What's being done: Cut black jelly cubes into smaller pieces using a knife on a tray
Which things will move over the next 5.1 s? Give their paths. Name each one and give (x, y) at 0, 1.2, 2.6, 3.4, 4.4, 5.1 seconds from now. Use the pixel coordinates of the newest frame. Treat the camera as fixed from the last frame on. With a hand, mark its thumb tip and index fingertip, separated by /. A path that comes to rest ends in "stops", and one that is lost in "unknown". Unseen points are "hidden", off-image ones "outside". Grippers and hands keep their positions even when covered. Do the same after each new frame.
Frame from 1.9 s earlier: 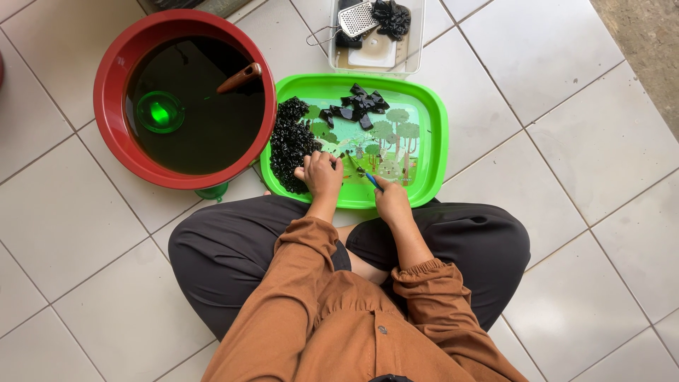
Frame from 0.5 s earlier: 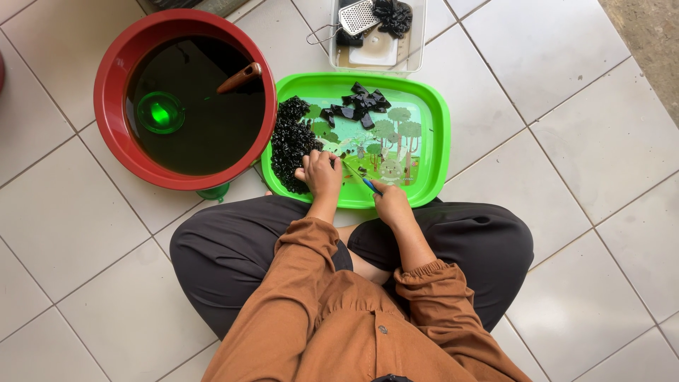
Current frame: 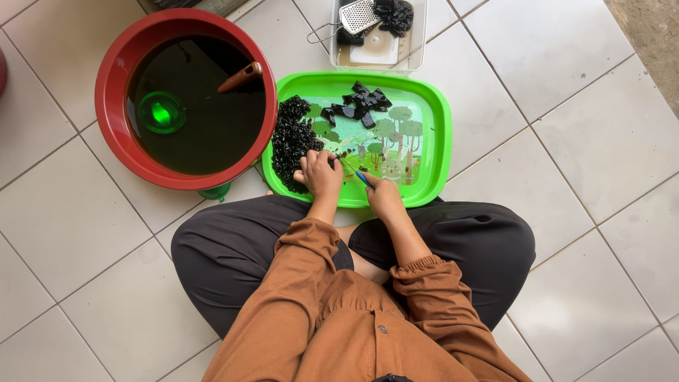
knife with blue handle: (359, 174) (356, 176) (394, 168) (372, 181) (362, 179) (363, 179)
small black jelly piece: (332, 162) (330, 164) (349, 170) (343, 167) stops
left hand: (335, 164)/(332, 161) (334, 165)/(331, 162) (352, 171)/(355, 162) (349, 170)/(344, 163) (345, 168)/(342, 167) (345, 169)/(341, 168)
right hand: (365, 188)/(362, 174) (365, 190)/(362, 176) (407, 188)/(403, 174) (387, 200)/(383, 186) (381, 204)/(373, 182) (382, 205)/(374, 182)

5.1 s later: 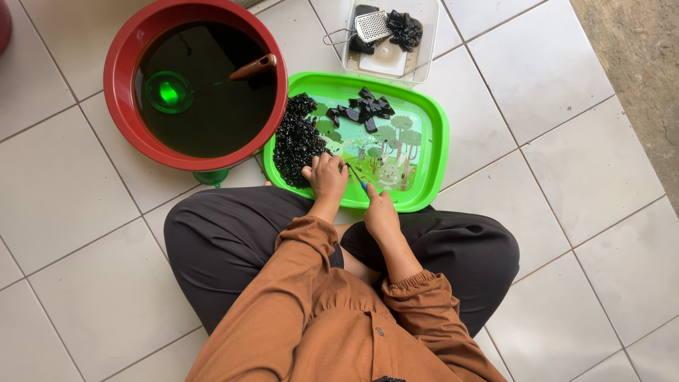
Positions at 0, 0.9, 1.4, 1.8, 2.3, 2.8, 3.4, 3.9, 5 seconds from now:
knife with blue handle: (361, 180) (363, 187) (361, 185) (358, 182) (369, 187) (349, 184) (370, 185) (407, 166) (397, 167)
small black jelly piece: (342, 167) (341, 167) (340, 168) (339, 168) (335, 165) (328, 160) hidden hidden hidden
flat black jelly slab: (333, 117) (333, 117) (333, 117) (333, 117) (333, 117) (333, 117) (333, 117) (340, 112) (356, 155)
left hand: (344, 169)/(340, 168) (344, 169)/(340, 168) (344, 168)/(339, 168) (342, 169)/(340, 167) (336, 166)/(336, 163) (326, 166)/(329, 155) (337, 165)/(335, 150) (342, 125)/(340, 114) (352, 156)/(352, 155)
right hand: (377, 207)/(370, 184) (379, 212)/(372, 190) (376, 211)/(370, 188) (372, 205)/(368, 184) (380, 209)/(378, 189) (361, 205)/(358, 187) (382, 206)/(379, 188) (417, 188)/(414, 170) (409, 186)/(406, 169)

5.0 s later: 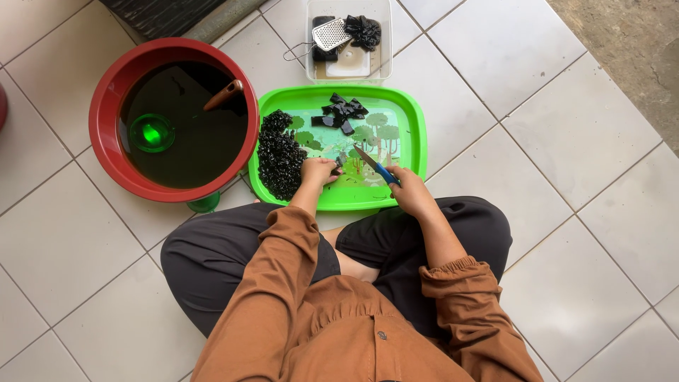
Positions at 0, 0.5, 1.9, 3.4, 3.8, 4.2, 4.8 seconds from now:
knife with blue handle: (378, 168) (374, 172) (364, 175) (342, 174) (345, 185) (345, 182) (340, 174)
right hand: (392, 184)/(387, 169) (390, 188)/(385, 173) (379, 191)/(373, 176) (353, 206)/(349, 176) (360, 219)/(355, 189) (362, 215)/(356, 186) (354, 205)/(347, 176)

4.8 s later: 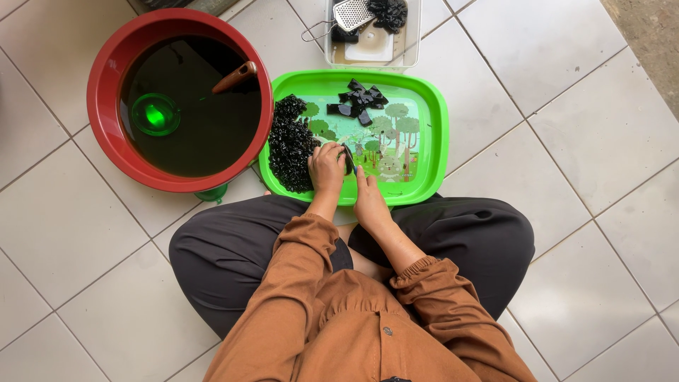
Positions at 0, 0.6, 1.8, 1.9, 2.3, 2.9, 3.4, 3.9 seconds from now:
knife with blue handle: (353, 166) (355, 173) (356, 174) (354, 174) (357, 181) (355, 181) (353, 178) (350, 175)
right hand: (366, 199)/(361, 167) (368, 207)/(363, 176) (370, 207)/(365, 175) (367, 207)/(361, 175) (371, 212)/(365, 182) (370, 211)/(363, 182) (366, 210)/(361, 181) (363, 207)/(358, 177)

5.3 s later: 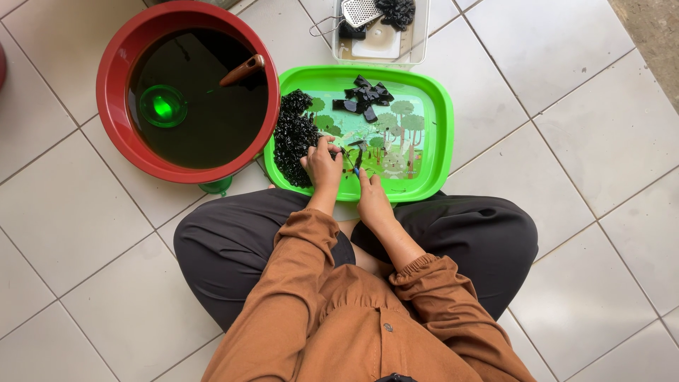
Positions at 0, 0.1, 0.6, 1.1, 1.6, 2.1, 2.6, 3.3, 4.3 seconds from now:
left hand: (340, 156)/(334, 141) (339, 156)/(334, 142) (340, 156)/(334, 140) (339, 156)/(336, 140) (342, 155)/(336, 137) (342, 154)/(338, 139) (321, 147)/(322, 136) (329, 144)/(337, 134) (343, 152)/(340, 145)
right hand: (369, 198)/(363, 170) (371, 201)/(365, 174) (369, 200)/(364, 172) (375, 203)/(369, 174) (375, 195)/(367, 170) (377, 207)/(370, 181) (363, 205)/(355, 181) (374, 206)/(368, 180) (374, 183)/(368, 162)

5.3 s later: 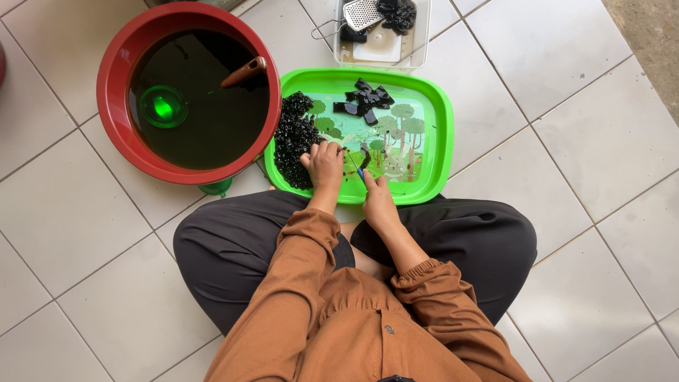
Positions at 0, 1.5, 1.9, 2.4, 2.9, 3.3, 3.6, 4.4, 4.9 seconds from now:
knife with blue handle: (359, 171) (357, 171) (357, 173) (355, 172) (357, 173) (358, 177) (355, 173) (356, 173) (394, 171)
left hand: (343, 154)/(339, 151) (341, 156)/(337, 150) (341, 156)/(337, 154) (340, 157)/(336, 155) (338, 157)/(335, 155) (338, 158)/(335, 155) (337, 158)/(334, 155) (328, 150)/(330, 145) (362, 169)/(362, 157)
right hand: (371, 193)/(366, 170) (369, 194)/(364, 171) (370, 199)/(365, 174) (369, 196)/(363, 171) (371, 198)/(365, 174) (372, 202)/(366, 177) (368, 197)/(362, 174) (368, 198)/(363, 173) (405, 189)/(401, 173)

